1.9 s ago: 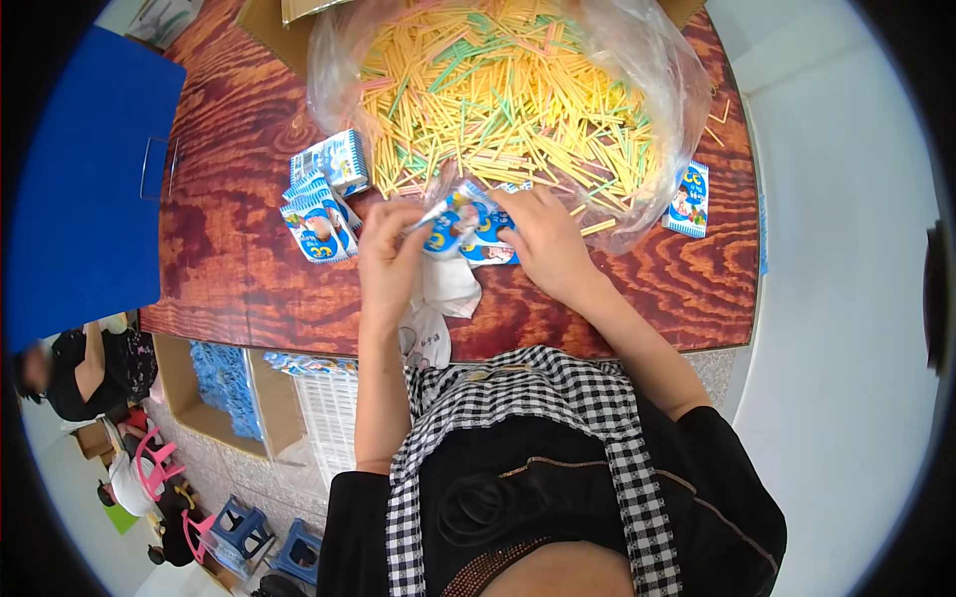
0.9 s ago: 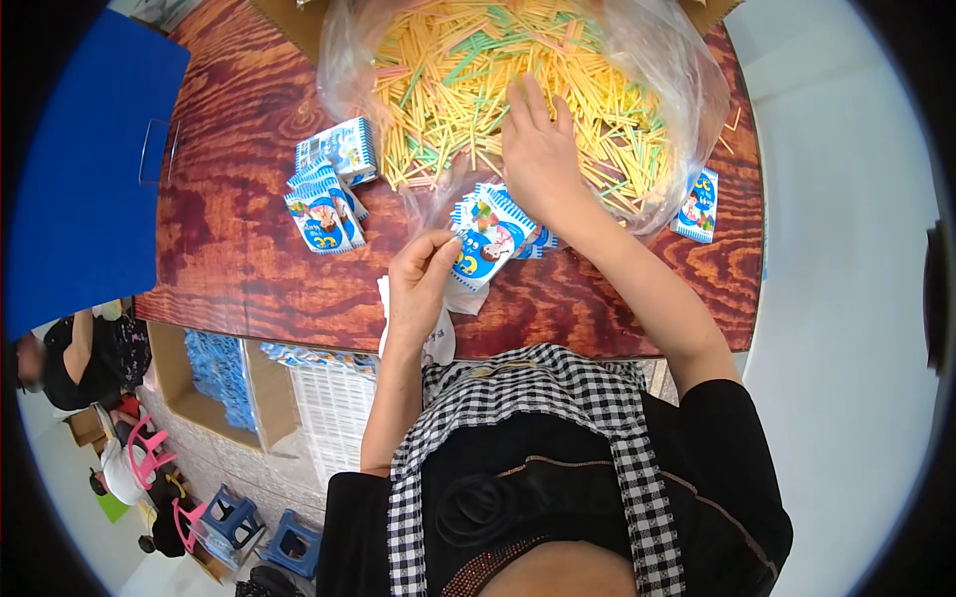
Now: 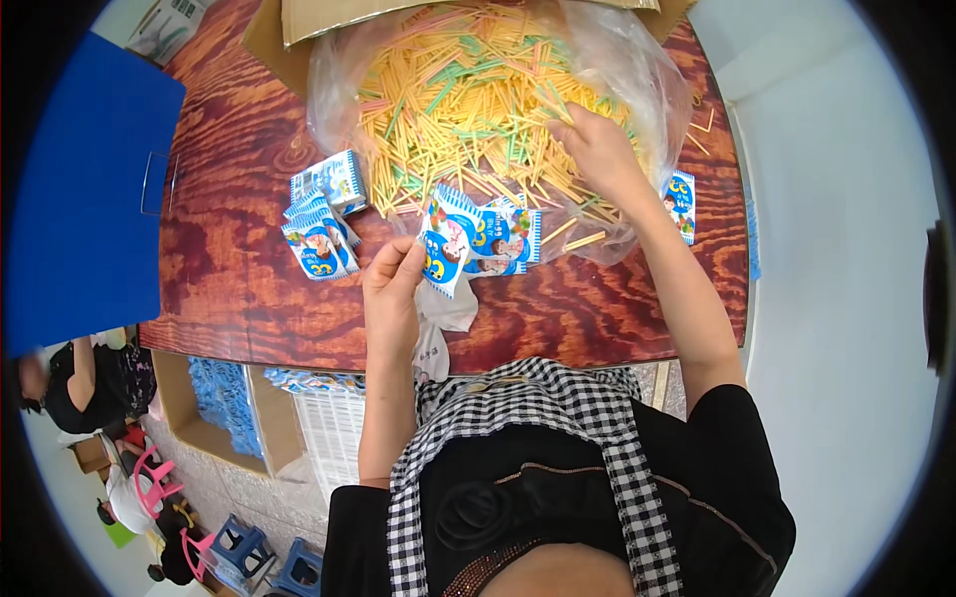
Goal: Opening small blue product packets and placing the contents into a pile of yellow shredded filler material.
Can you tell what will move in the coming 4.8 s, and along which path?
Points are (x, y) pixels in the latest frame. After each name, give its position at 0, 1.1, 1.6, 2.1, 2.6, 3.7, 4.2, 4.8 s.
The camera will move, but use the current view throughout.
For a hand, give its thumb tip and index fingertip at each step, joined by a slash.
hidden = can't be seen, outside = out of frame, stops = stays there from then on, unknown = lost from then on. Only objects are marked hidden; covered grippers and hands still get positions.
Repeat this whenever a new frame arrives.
blue and white candy packet: (447, 240) (528, 181) (573, 199) (479, 189) (488, 196) (584, 263) (454, 221) (409, 224)
bunch of yellow candy sticks: (557, 113) (559, 167) (544, 254) (552, 184) (557, 193) (555, 222) (545, 228) (535, 235)
left hand: (418, 246)/(429, 244) (512, 180)/(529, 183) (536, 188)/(541, 186) (477, 204)/(504, 187) (489, 216)/(505, 211) (535, 248)/(538, 242) (432, 239)/(442, 227) (388, 244)/(398, 233)
right hand: (556, 128)/(563, 127) (546, 167)/(542, 182) (535, 205)/(512, 212) (528, 188)/(518, 183) (532, 194)/(524, 188) (544, 221)/(517, 206) (524, 237)/(518, 239) (513, 243)/(501, 245)

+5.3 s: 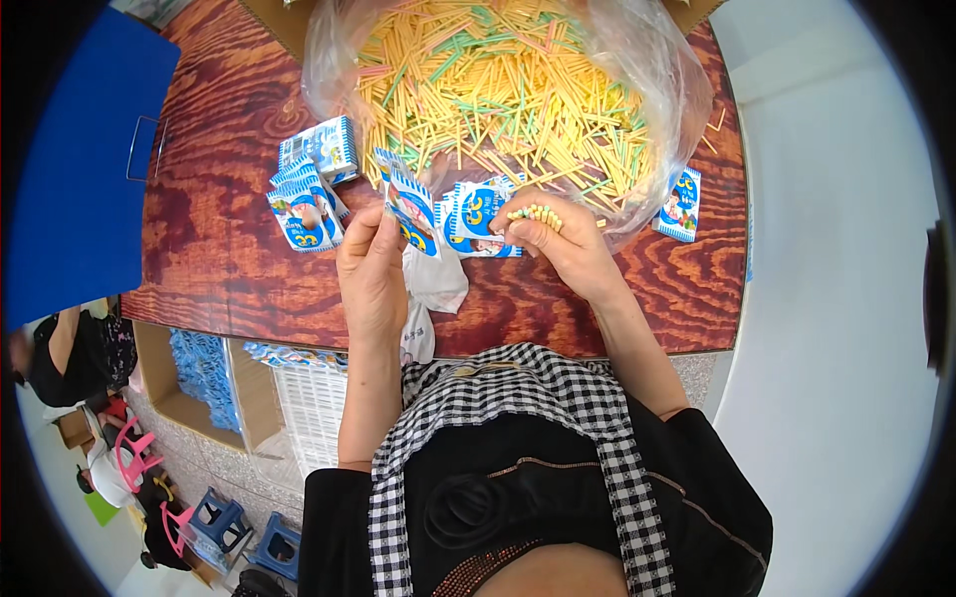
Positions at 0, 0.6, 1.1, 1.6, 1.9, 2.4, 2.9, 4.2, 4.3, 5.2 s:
blue and white candy packet: (408, 203) (412, 210) (457, 226) (497, 253) (486, 255) (478, 248) (470, 249) (436, 256) (436, 256) (454, 262)
bunch of yellow candy sticks: (535, 216) (533, 218) (551, 201) (541, 177) (543, 187) (542, 200) (537, 207) (549, 209) (549, 209) (555, 201)
left hand: (385, 221)/(398, 208) (388, 225)/(399, 211) (417, 234)/(427, 226) (465, 253)/(466, 248) (458, 249)/(463, 249) (454, 261)/(461, 257) (452, 253)/(459, 256) (417, 240)/(428, 242) (419, 241)/(430, 243) (429, 256)/(439, 248)
right hand: (512, 223)/(499, 221) (510, 228)/(495, 221) (524, 208)/(510, 211) (538, 152)/(511, 163) (525, 184)/(504, 193) (513, 202)/(499, 198) (511, 208)/(497, 204) (522, 210)/(510, 211) (522, 210)/(510, 211) (531, 200)/(515, 201)

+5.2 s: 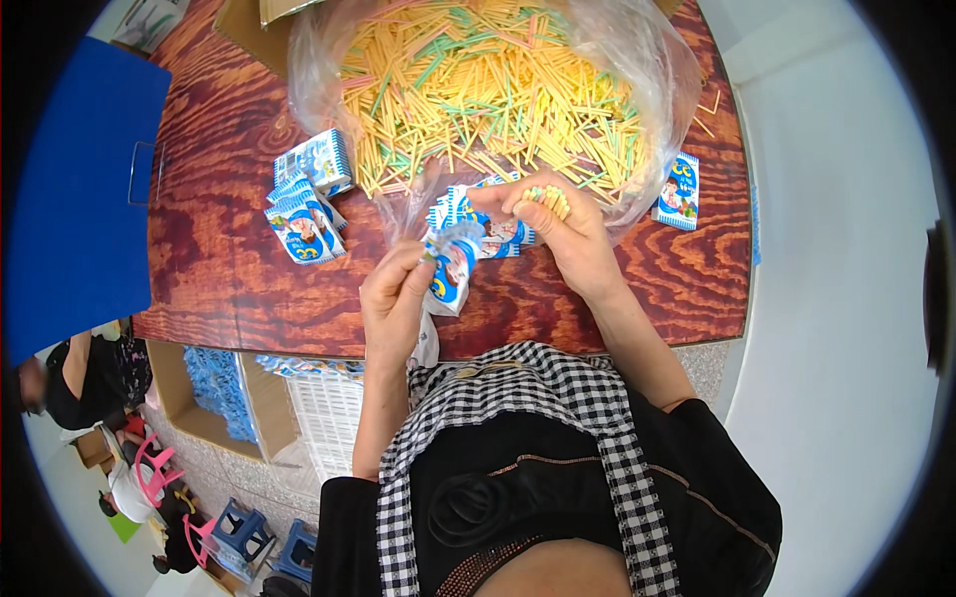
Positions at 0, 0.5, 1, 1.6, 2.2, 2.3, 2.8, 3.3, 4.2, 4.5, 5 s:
blue and white candy packet: (451, 267) (491, 247) (507, 249) (503, 265) (466, 261) (453, 256) (420, 287) (290, 245) stops
blue and white candy packet: (490, 222) (490, 222) (490, 222) (490, 222) (490, 222) (490, 222) (490, 222) (490, 211) (483, 249) stops
bunch of yellow candy sticks: (545, 200) (571, 139) (535, 163) (548, 205) hidden hidden hidden hidden hidden hidden hidden
left hand: (426, 262)/(435, 254) (470, 242)/(476, 230) (478, 247)/(483, 234) (483, 255)/(490, 246) (451, 252)/(452, 231) (440, 256)/(440, 235) (428, 286)/(422, 259) (277, 238)/(270, 230) (472, 246)/(461, 240) (467, 249)/(462, 251) (466, 244)/(469, 240)
right hand: (521, 200)/(506, 203) (570, 134)/(562, 137) (557, 117)/(521, 149) (559, 175)/(526, 189) (455, 230)/(443, 221) (462, 241)/(459, 222) (428, 270)/(415, 257) (515, 217)/(525, 191) (507, 220)/(517, 217) (507, 211)/(518, 215) (562, 146)/(569, 131)

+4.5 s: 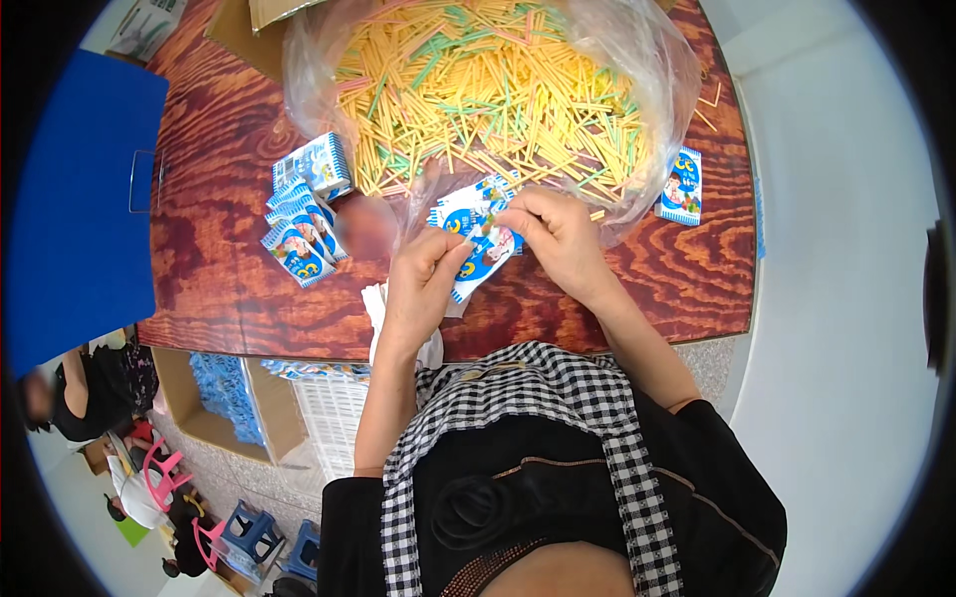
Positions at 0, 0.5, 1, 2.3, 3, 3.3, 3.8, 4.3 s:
blue and white candy packet: (482, 252) (481, 248) (477, 233) (483, 132) (481, 159) (472, 176) (415, 207) (416, 228)
bunch of yellow candy sticks: hidden hidden (589, 124) (564, 138) (554, 156) (536, 183) (533, 209) (526, 223)
left hand: (468, 250)/(463, 251) (467, 244)/(470, 240) (461, 232)/(465, 228) (475, 151)/(488, 148) (486, 163)/(508, 146) (470, 180)/(488, 165) (415, 227)/(422, 211) (401, 245)/(409, 240)
right hand: (507, 211)/(519, 214) (562, 142)/(568, 128) (586, 131)/(599, 132) (563, 149)/(543, 144) (537, 157)/(528, 152) (517, 186)/(514, 180) (513, 206)/(500, 209) (503, 221)/(492, 224)

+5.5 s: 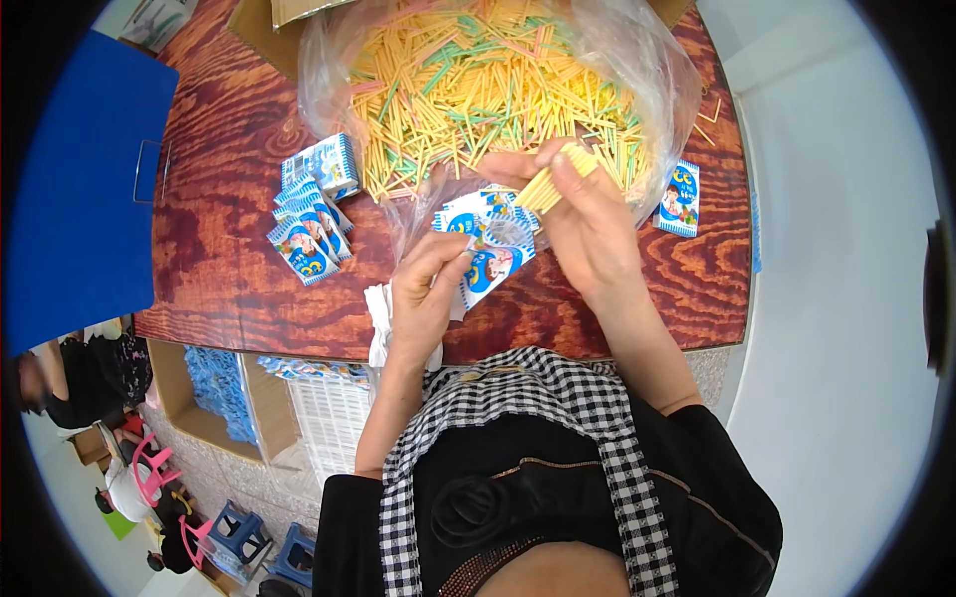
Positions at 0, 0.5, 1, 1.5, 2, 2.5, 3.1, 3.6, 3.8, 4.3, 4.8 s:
blue and white candy packet: (494, 258) (498, 257) (491, 248) (487, 269) (476, 266) (455, 271) (299, 250) (301, 251) (313, 236) (317, 245) (321, 259)
bunch of yellow candy sticks: (554, 181) (544, 200) (501, 207) hidden hidden hidden hidden hidden hidden hidden hidden
bunch of yellow candy sticks: hidden hidden hidden hidden hidden hidden hidden hidden hidden (593, 136) (621, 112)
left hand: (465, 260)/(468, 248) (463, 254)/(464, 241) (461, 243)/(463, 230) (471, 264)/(473, 251) (450, 259)/(456, 239) (453, 281)/(454, 262) (285, 248)/(283, 242) (277, 246)/(284, 245) (291, 227)/(293, 225) (294, 238)/(258, 227) (441, 219)/(440, 192)
right hand: (571, 154)/(540, 164) (547, 177)/(525, 175) (502, 197)/(472, 175) (480, 234)/(481, 230) (482, 254)/(468, 239) (476, 274)/(450, 257) (617, 158)/(636, 155) (598, 161)/(619, 154) (598, 158)/(612, 155) (589, 146)/(596, 142) (605, 108)/(592, 123)

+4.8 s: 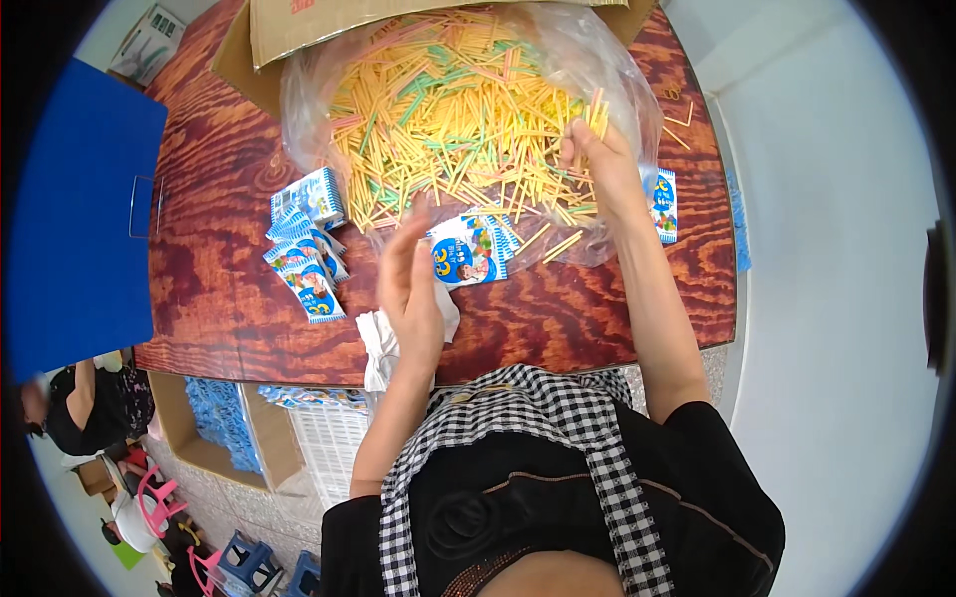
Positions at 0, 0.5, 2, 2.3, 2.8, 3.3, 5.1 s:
blue and white candy packet: (466, 255) (466, 255) (466, 255) (469, 239) (454, 250) (447, 251) (436, 271)
bunch of yellow candy sticks: (592, 127) (531, 158) (548, 204) (529, 204) (513, 224) (506, 233) (521, 230)
left hand: (424, 245)/(422, 219) (482, 166)/(528, 163) (437, 252)/(436, 233) (464, 254)/(453, 231) (451, 243)/(436, 228) (442, 236)/(429, 227) (419, 267)/(423, 266)
right hand: (576, 124)/(564, 140) (522, 153)/(510, 154) (524, 202)/(509, 208) (506, 209)/(495, 212) (487, 235)/(474, 240) stops

